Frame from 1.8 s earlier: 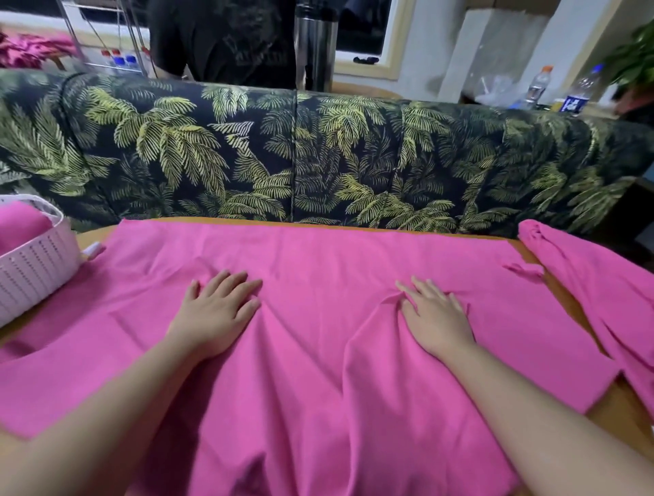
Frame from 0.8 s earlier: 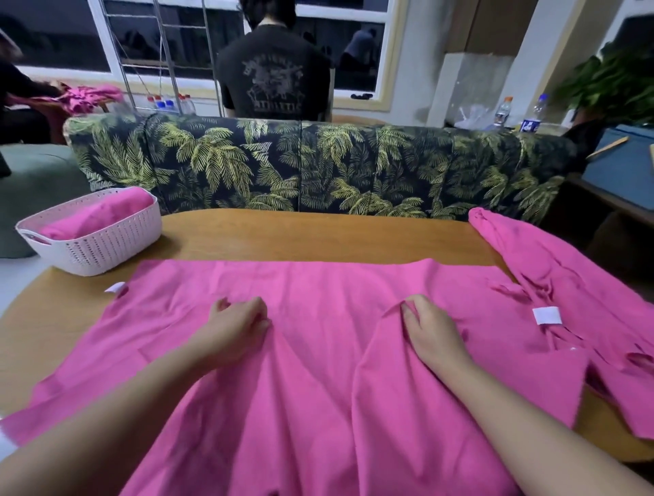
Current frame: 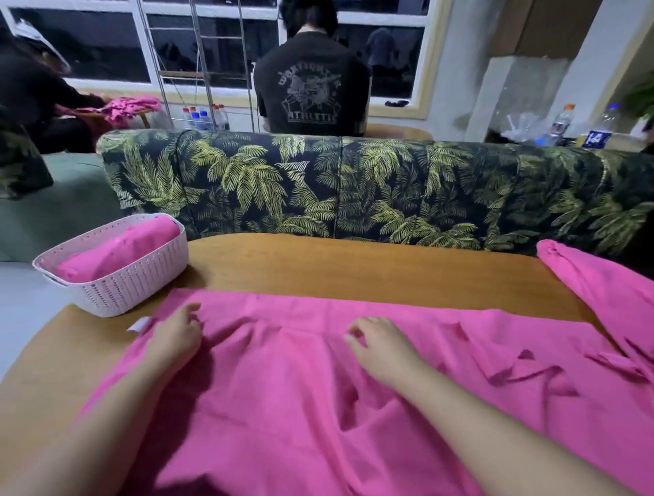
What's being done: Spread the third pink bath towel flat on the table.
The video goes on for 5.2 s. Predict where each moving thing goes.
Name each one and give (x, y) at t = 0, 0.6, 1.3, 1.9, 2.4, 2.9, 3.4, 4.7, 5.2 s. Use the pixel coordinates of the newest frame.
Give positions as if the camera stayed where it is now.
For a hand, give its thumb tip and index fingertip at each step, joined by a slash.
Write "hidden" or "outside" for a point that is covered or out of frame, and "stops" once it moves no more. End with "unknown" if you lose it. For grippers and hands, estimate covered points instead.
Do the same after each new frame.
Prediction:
pink bath towel: (342, 394) (321, 395) (327, 398) (329, 397) (325, 394) (312, 376) (318, 363) (245, 368) (243, 375)
left hand: (193, 325)/(199, 310) (163, 297)/(155, 301) (190, 318)/(173, 295) (170, 317)/(179, 286) (189, 282)/(197, 290) (155, 270)/(162, 249) (183, 308)/(180, 295) (149, 311)/(131, 293) (162, 315)/(152, 306)
right hand: (343, 333)/(346, 331) (308, 324)/(311, 322) (331, 326)/(330, 329) (337, 336)/(337, 343) (338, 336)/(342, 342) (332, 288)/(328, 293) (300, 292)/(306, 295) (183, 268)/(180, 271) (183, 267)/(183, 269)

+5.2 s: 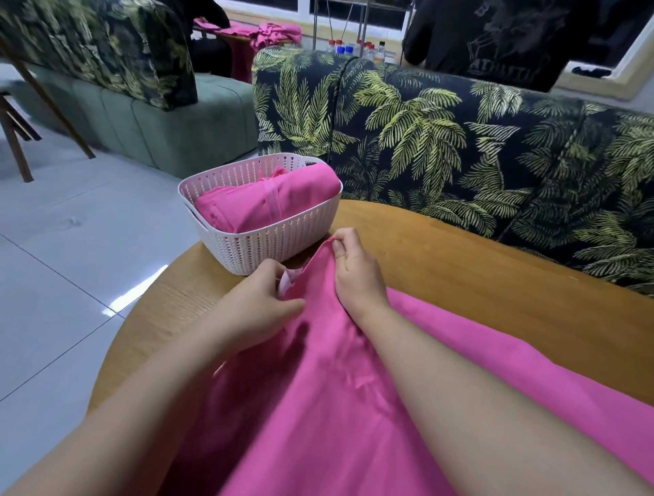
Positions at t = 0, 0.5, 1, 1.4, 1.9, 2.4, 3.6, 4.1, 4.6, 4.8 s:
pink bath towel: (388, 424) (385, 426) (386, 433) (394, 458) (392, 467) (398, 463) outside outside outside outside
left hand: (301, 299)/(294, 284) (315, 289)/(301, 243) (323, 341)/(314, 320) (246, 419)/(248, 317) (205, 435)/(218, 355) (155, 456)/(143, 383) (421, 365)/(393, 308) (415, 353)/(411, 315) (592, 448)/(531, 364) (592, 450)/(535, 365)
right hand: (333, 239)/(330, 240) (333, 241)/(330, 241) (331, 240)/(328, 240) (329, 242)/(327, 243) (324, 249)/(322, 250) (319, 254)/(320, 256) (530, 355)/(543, 359) outside outside outside

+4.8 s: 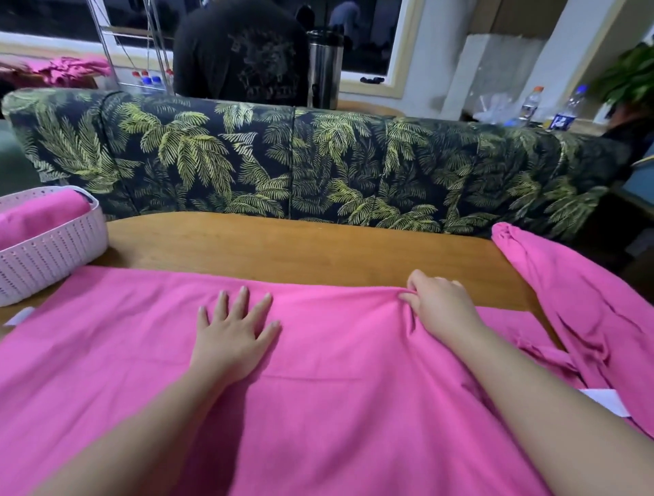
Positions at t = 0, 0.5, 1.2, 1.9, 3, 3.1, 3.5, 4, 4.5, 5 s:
pink bath towel: (301, 389) (308, 388) (352, 408) (370, 389) (381, 377) (381, 375) (381, 358) (397, 365) (432, 408) (388, 408)
left hand: (278, 323)/(270, 291) (294, 317)/(287, 294) (379, 342)/(372, 306) (396, 321)/(386, 292) (378, 289)/(363, 286) (384, 292)/(380, 284) (527, 371)/(512, 337) (508, 362)/(509, 336) (522, 382)/(517, 349) outside/(550, 458)
right hand: (398, 288)/(410, 287) (434, 329)/(450, 316) (493, 332)/(492, 335) (546, 340)/(554, 340) (540, 323)/(546, 317) (535, 320)/(547, 316) (590, 365)/(586, 365) outside/(626, 478) outside outside

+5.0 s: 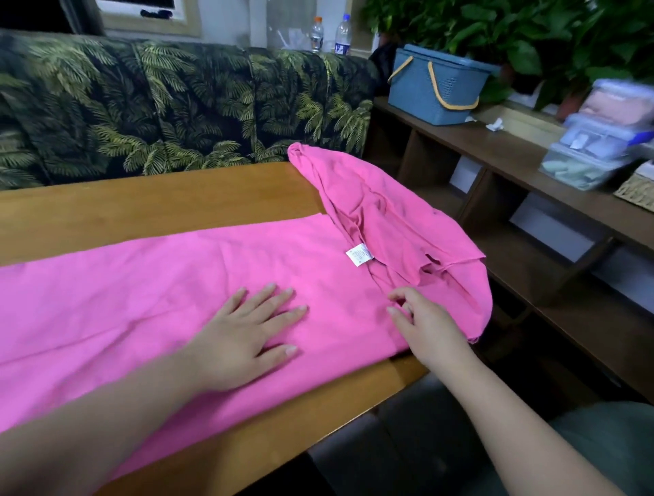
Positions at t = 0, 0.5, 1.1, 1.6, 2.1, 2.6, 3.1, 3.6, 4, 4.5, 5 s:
pink bath towel: (163, 327) (47, 382) (79, 352) (166, 319) (190, 312) (190, 312) (229, 324) (240, 316) (237, 316) (232, 310) (189, 305)
left hand: (293, 351)/(311, 304) (236, 373)/(263, 337) (237, 353)/(257, 301) (322, 278)/(330, 234) (308, 284)/(301, 268) (319, 270)/(290, 235) (267, 232)/(268, 223) (270, 208)/(260, 223) (268, 228)/(259, 232) (263, 213)/(250, 210) (308, 288)/(302, 260)
right hand: (389, 307)/(387, 293) (282, 353)/(273, 312) (356, 292)/(367, 272) (340, 280)/(336, 257) (341, 257)/(333, 237) (382, 209)/(381, 204) (337, 251)/(357, 244) (328, 215)/(325, 204) (312, 219)/(314, 217) (321, 212)/(328, 209) (291, 242)/(284, 229)

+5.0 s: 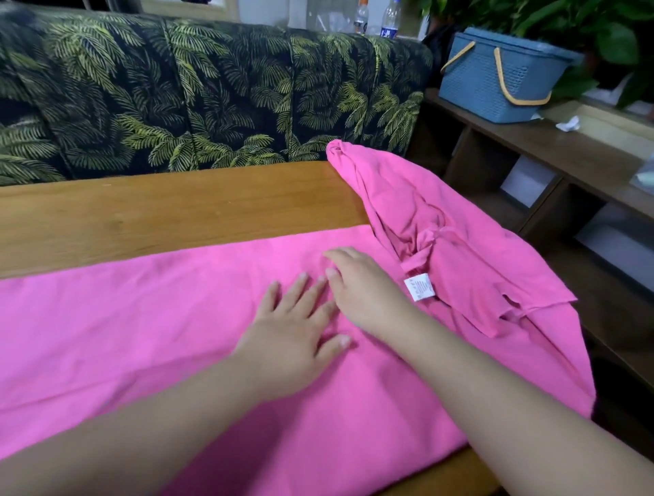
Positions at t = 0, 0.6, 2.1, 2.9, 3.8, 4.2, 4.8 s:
pink bath towel: (204, 343) (90, 454) (147, 298) (32, 334) outside outside (35, 375)
left hand: (356, 342)/(343, 290) outside/(357, 458) (194, 242)/(192, 247) outside outside outside outside
right hand: (330, 266)/(322, 248) (413, 490)/(402, 396) (367, 227)/(371, 210) (149, 284)/(152, 262) (169, 346)/(164, 321) (159, 323)/(172, 320) (170, 257)/(189, 259)

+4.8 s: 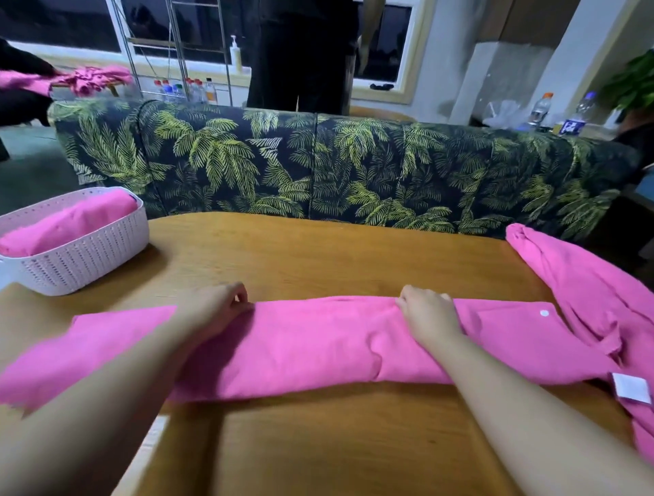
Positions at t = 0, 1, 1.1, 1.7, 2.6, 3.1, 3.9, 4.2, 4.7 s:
pink bath towel: (307, 346) (300, 350) (294, 350) (270, 342) (268, 343) (294, 360) (307, 350) (308, 349) (319, 349)
left hand: (250, 304)/(240, 304) (69, 330)/(52, 323) (69, 337)/(50, 320) (29, 388)/(11, 351) (14, 395)/(33, 388) (155, 355)/(126, 323) (272, 339)/(250, 310) (269, 349)/(254, 308) (323, 329)/(321, 305)
right hand: (397, 294)/(404, 299) (206, 307)/(228, 312) (197, 307)/(217, 312) (112, 316)/(104, 302) (85, 316)/(98, 308) (187, 323)/(198, 308) (326, 304)/(341, 310) (351, 305)/(370, 310) (423, 299)/(439, 316)

